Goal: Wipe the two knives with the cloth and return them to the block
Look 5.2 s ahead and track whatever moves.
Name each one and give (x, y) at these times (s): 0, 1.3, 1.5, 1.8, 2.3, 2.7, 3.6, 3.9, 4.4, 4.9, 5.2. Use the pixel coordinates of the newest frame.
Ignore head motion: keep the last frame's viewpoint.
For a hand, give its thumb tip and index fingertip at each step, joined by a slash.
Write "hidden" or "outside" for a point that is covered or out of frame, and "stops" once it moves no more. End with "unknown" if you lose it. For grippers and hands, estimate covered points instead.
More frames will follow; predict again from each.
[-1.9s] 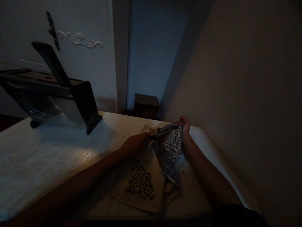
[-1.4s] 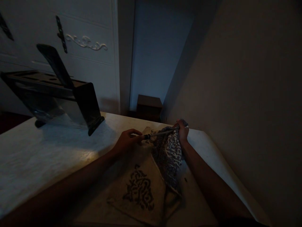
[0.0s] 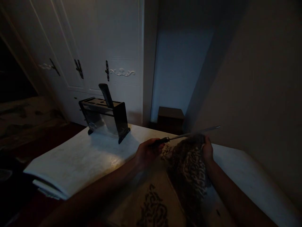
black-handled honing rod: (182, 136) (188, 143) (186, 140) (180, 138) (178, 140) (180, 138) (176, 131) (175, 129) (185, 135) (186, 140) (186, 140)
patterned cloth: (179, 180) (177, 186) (177, 185) (176, 186) (176, 188) (177, 187) (171, 187) (171, 188) (172, 193) (175, 193) (175, 193)
left hand: (155, 141)/(158, 140) (162, 147)/(162, 146) (161, 145)/(160, 145) (162, 145)/(160, 144) (162, 146)/(161, 144) (166, 150)/(166, 148) (165, 149)/(165, 146) (168, 156)/(169, 147) (171, 162)/(171, 151) (169, 164)/(169, 149) (167, 164)/(170, 151)
right hand: (204, 134)/(194, 136) (178, 139)/(170, 142) (177, 139)/(171, 142) (175, 142)/(171, 142) (173, 144)/(172, 142) (175, 143)/(174, 142) (169, 146)/(163, 144) (167, 148)/(163, 144) (170, 152)/(170, 148) (175, 153)/(174, 150) (174, 151)/(174, 150)

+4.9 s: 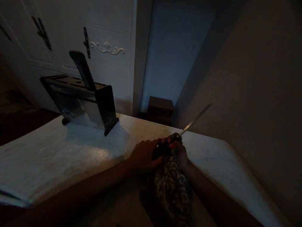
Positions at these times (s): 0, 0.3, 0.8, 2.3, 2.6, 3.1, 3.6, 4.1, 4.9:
left hand: (163, 157)/(162, 141) (161, 157)/(164, 144) (157, 148)/(159, 141) (161, 155)/(165, 146) (161, 154)/(166, 145) (163, 152)/(166, 140) (166, 155)/(166, 140) (164, 152)/(165, 141) (163, 152)/(164, 143)
right hand: (170, 146)/(169, 142) (169, 144)/(169, 142) (170, 145)/(170, 143) (165, 144)/(164, 141) (166, 144)/(164, 140) (166, 142)/(165, 139) (164, 142)/(164, 138) (163, 143)/(161, 140) (165, 140)/(162, 139)

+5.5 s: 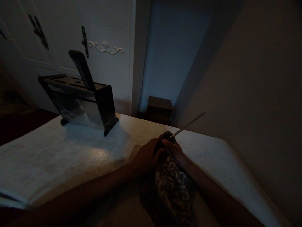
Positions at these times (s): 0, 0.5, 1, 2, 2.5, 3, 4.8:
black-handled honing rod: (178, 132) (177, 133) (174, 133) (147, 127) (91, 113) (13, 29) (58, 41)
patterned cloth: (168, 186) (169, 184) (168, 184) (164, 173) (161, 165) (160, 157) hidden
left hand: (163, 149)/(162, 145) (159, 148)/(158, 143) (158, 139)/(156, 138) (122, 118)/(120, 116) (14, 37)/(17, 55) unknown
right hand: (163, 140)/(160, 140) (162, 139)/(159, 139) (164, 137)/(160, 138) (173, 135)/(162, 140) (171, 133)/(161, 138) (170, 132)/(159, 134) unknown

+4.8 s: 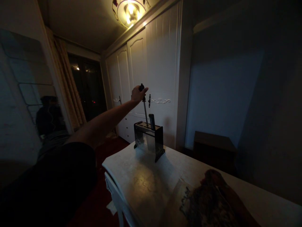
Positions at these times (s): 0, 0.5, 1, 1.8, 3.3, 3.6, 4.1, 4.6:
black-handled honing rod: (145, 108) (146, 120) (147, 125) stops
patterned cloth: hidden (205, 202) (203, 203) (204, 207) (212, 226) outside outside (235, 226)
left hand: (148, 88)/(144, 91) (149, 104)/(145, 107) (150, 115)/(148, 117) (146, 126)/(144, 121) (185, 176)/(188, 178) (185, 177)/(188, 179) (190, 185)/(194, 183) (188, 185)/(193, 186)

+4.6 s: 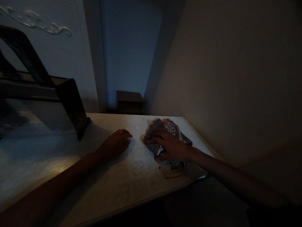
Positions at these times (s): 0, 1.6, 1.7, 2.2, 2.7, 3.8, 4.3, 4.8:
black-handled honing rod: (9, 73) (9, 73) (9, 73) (9, 73) (9, 73) (9, 73) (43, 83) (133, 93)
patterned cloth: (168, 144) (192, 145) (192, 146) (199, 148) (194, 141) (181, 141) stops
black and clear knife block: (40, 106) (40, 106) (40, 106) (40, 106) (40, 106) (35, 113) (57, 113) (131, 110)
left hand: (128, 141)/(132, 138) (127, 140)/(130, 138) (127, 139)/(129, 138) (127, 140)/(129, 140) (124, 140)/(128, 140) outside outside/(12, 111) (113, 113)/(114, 111)
right hand: (157, 163)/(151, 139) (184, 136)/(178, 134) (182, 134)/(177, 130) (193, 139)/(189, 136) (188, 130)/(190, 133) (60, 129)/(67, 99) (79, 119)/(79, 100) (145, 111)/(146, 102)

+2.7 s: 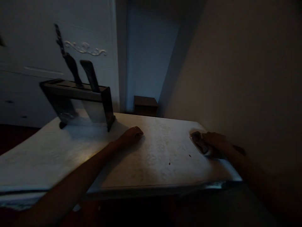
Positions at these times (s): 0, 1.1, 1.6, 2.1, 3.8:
black-handled honing rod: (79, 85) (79, 85) (95, 90) (150, 96) (215, 105)
patterned cloth: (208, 145) (191, 138) stops
black and clear knife block: (80, 105) (86, 109) (98, 110) (148, 111) (209, 118)
left hand: (140, 136)/(143, 136) (54, 104)/(58, 102) (72, 106)/(77, 107) (135, 111)/(134, 110) (202, 126)/(199, 119)
right hand: (201, 134)/(204, 137) (100, 121)/(105, 101) (112, 115)/(113, 102) (159, 112)/(160, 105) (222, 124)/(223, 120)

